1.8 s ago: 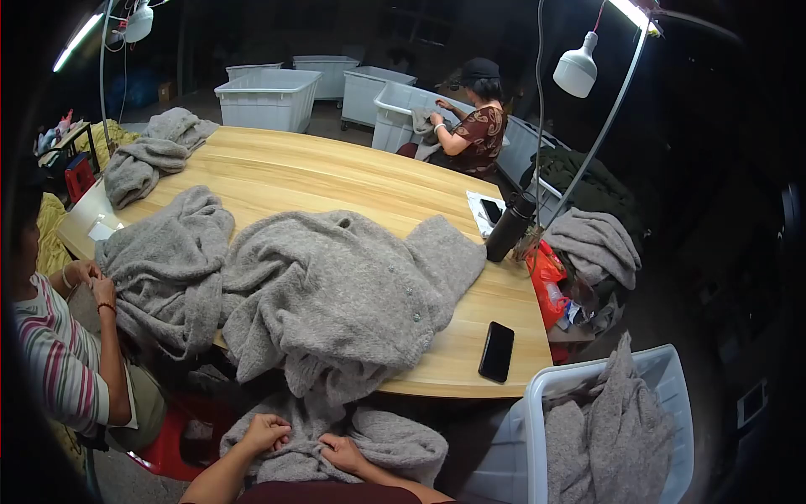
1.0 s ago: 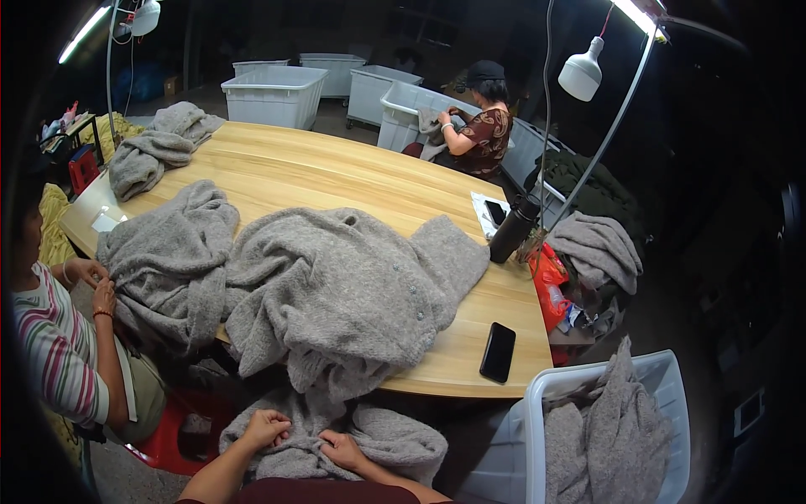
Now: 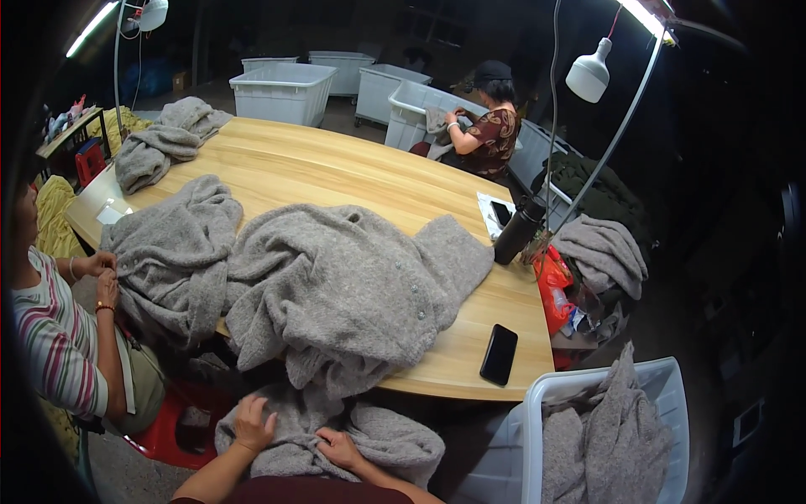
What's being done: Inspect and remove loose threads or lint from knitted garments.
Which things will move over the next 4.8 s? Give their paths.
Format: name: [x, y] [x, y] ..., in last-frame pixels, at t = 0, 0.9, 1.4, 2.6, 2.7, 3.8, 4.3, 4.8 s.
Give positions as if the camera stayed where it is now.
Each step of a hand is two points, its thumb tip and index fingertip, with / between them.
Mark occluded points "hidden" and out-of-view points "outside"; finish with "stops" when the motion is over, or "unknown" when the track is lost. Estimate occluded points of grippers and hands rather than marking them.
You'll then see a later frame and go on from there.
left hand: [272, 415]/[262, 399] [199, 328]/[203, 328] [315, 458]/[313, 443] [318, 453]/[317, 444] [316, 448]/[314, 441] [307, 452]/[307, 447] [313, 451]/[311, 446] [304, 438]/[301, 438]
right hand: [318, 442]/[315, 435] [317, 443]/[314, 436] [323, 444]/[321, 439] [337, 441]/[331, 434] [336, 439]/[332, 433] [319, 453]/[318, 448] [320, 448]/[319, 445] [326, 449]/[328, 437]

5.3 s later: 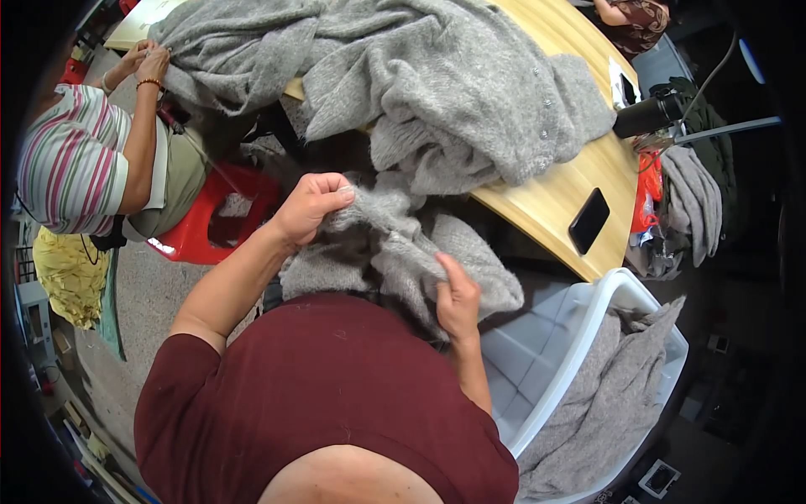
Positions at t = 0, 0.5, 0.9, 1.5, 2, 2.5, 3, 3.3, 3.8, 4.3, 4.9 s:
grey knitted cardigan: [390, 246] [393, 241] [393, 245] [376, 250] [382, 243] [391, 244] [395, 245] [407, 251] [389, 196] [684, 350] [615, 366]
left hand: [353, 195]/[348, 202] [389, 246]/[388, 251] [385, 246]/[387, 246] [372, 250]/[372, 248] [380, 239]/[380, 240] [386, 248]/[391, 245] [301, 228]/[313, 208] [386, 285]/[418, 233] [465, 198]/[475, 189] unknown
right hand: [443, 283]/[438, 257] [393, 261]/[391, 255] [398, 255]/[393, 245] [386, 261]/[380, 245] [391, 252]/[388, 242] [426, 252]/[427, 239] [478, 285]/[480, 275] [438, 311]/[435, 300] [366, 305]/[364, 291] [382, 279]/[394, 259] [410, 271]/[411, 248]

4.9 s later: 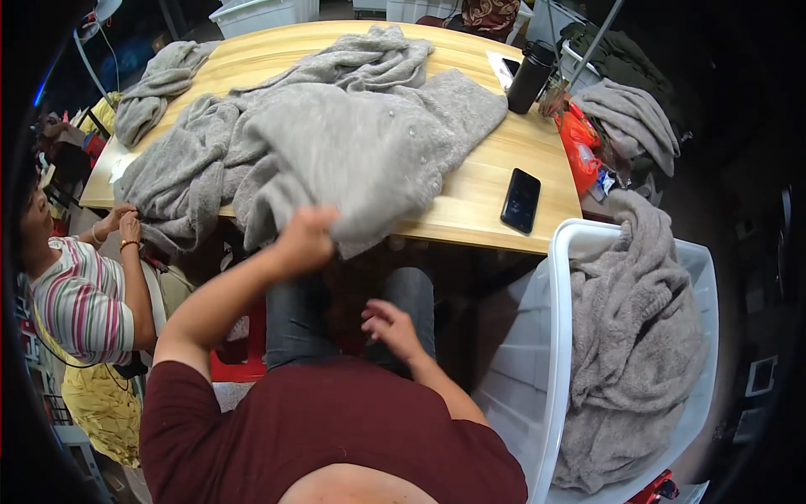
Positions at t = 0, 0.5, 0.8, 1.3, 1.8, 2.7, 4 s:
grey knitted cardigan: [353, 151] [339, 203] [359, 187] [369, 148] [334, 279] [353, 333] [334, 312]
left hand: [322, 240]/[333, 233] [348, 218]/[375, 199] [424, 206]/[439, 199] outside [73, 181]/[78, 150] [269, 270]/[264, 263] [319, 287]/[323, 282]
right hand: [377, 319]/[373, 300] [423, 319]/[408, 309] [452, 386]/[419, 385] [497, 276]/[512, 258] [579, 257]/[583, 248] [437, 272]/[439, 261] [344, 323]/[323, 313]

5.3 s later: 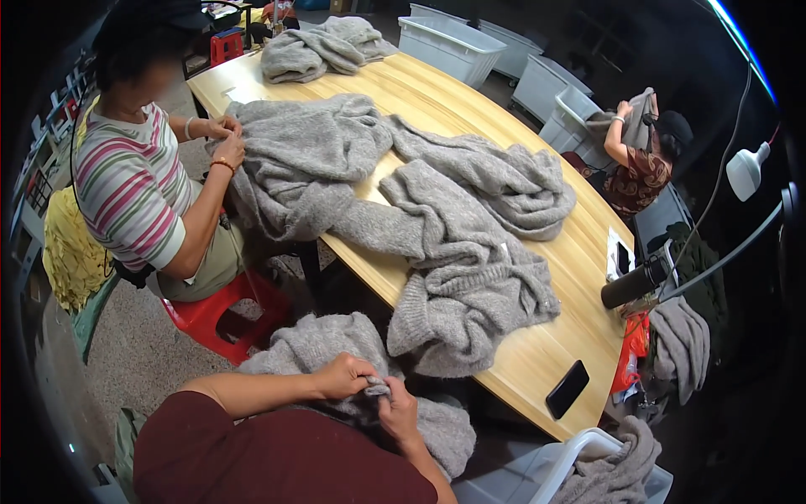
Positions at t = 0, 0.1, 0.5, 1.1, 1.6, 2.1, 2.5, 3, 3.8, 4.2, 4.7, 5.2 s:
grey knitted cardigan: [359, 378] [358, 380] [361, 379] [357, 379] [360, 379] [374, 385] [372, 384] [357, 379] [355, 378] [354, 379] [355, 380] [364, 381]
left hand: [370, 381]/[378, 380] [367, 380]/[374, 379] [373, 380]/[378, 376] [379, 391]/[380, 385] [378, 390]/[373, 387] [384, 367]/[388, 371] [374, 346]/[375, 351] [401, 394]/[397, 400] [383, 387]/[384, 386] [378, 388]/[377, 387] stops
right hand: [383, 394]/[382, 382] [382, 394]/[380, 384] [386, 392]/[386, 383] [378, 404]/[394, 374] [376, 393]/[373, 393] [407, 414]/[411, 402] [443, 411]/[444, 397] [403, 411]/[402, 400] [396, 399]/[387, 387] [392, 399]/[385, 389] stops

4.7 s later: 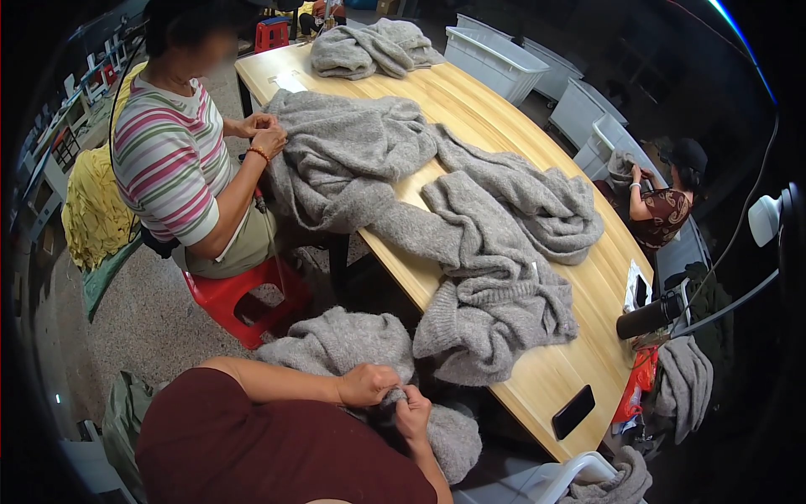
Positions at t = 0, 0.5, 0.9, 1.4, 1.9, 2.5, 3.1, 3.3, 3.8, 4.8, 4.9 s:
grey knitted cardigan: [373, 375] [380, 378] [386, 380] [389, 379] [390, 382] [391, 386] [387, 378] [378, 373] [373, 373] [384, 381] [383, 380]
left hand: [394, 385]/[395, 385] [394, 382]/[394, 380] [383, 372]/[382, 372] [379, 381]/[379, 380] [382, 387]/[381, 386] [389, 387]/[388, 388] [391, 383]/[390, 382] [395, 385]/[394, 383] [391, 391]/[392, 387] [390, 379]/[398, 379] [392, 378]/[398, 377]
right hand: [401, 398]/[396, 390] [400, 398]/[399, 392] [387, 385]/[390, 383] [393, 389]/[390, 380] [395, 396]/[393, 381] [397, 401]/[397, 391] [396, 397]/[396, 386] [405, 400]/[402, 388] [401, 398]/[397, 387] [403, 390]/[405, 376] [410, 386]/[411, 375]

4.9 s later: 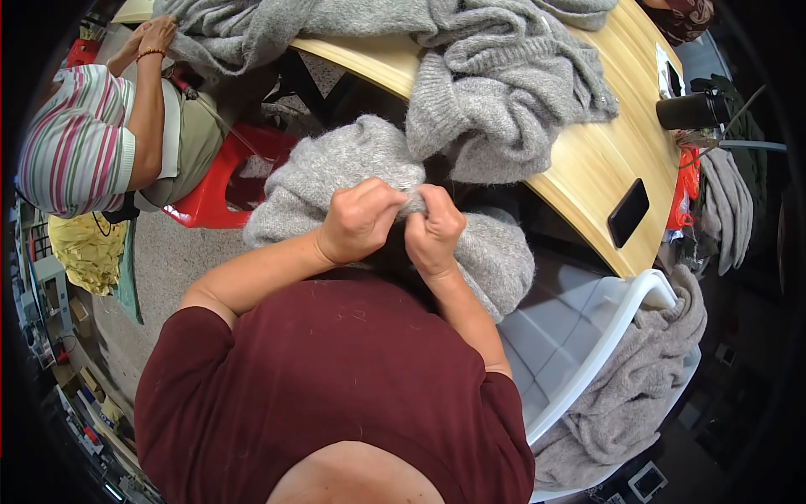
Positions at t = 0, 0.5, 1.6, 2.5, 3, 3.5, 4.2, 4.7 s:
grey knitted cardigan: [385, 208] [389, 209] [395, 210] [396, 212] [406, 216] [408, 215] [401, 211] [398, 214]
left hand: [396, 201]/[401, 197] [385, 206]/[391, 201] [376, 202]/[378, 198] [397, 203]/[398, 209] [380, 189]/[383, 194] [383, 184]/[387, 186] [405, 209]/[405, 209] [393, 218]/[399, 210]
right hand: [424, 203]/[420, 188] [404, 212]/[401, 200] [453, 239]/[462, 218] [405, 213]/[403, 213] [411, 223]/[422, 209] [486, 245]/[480, 227] [428, 227]/[419, 212] [424, 228]/[412, 208]

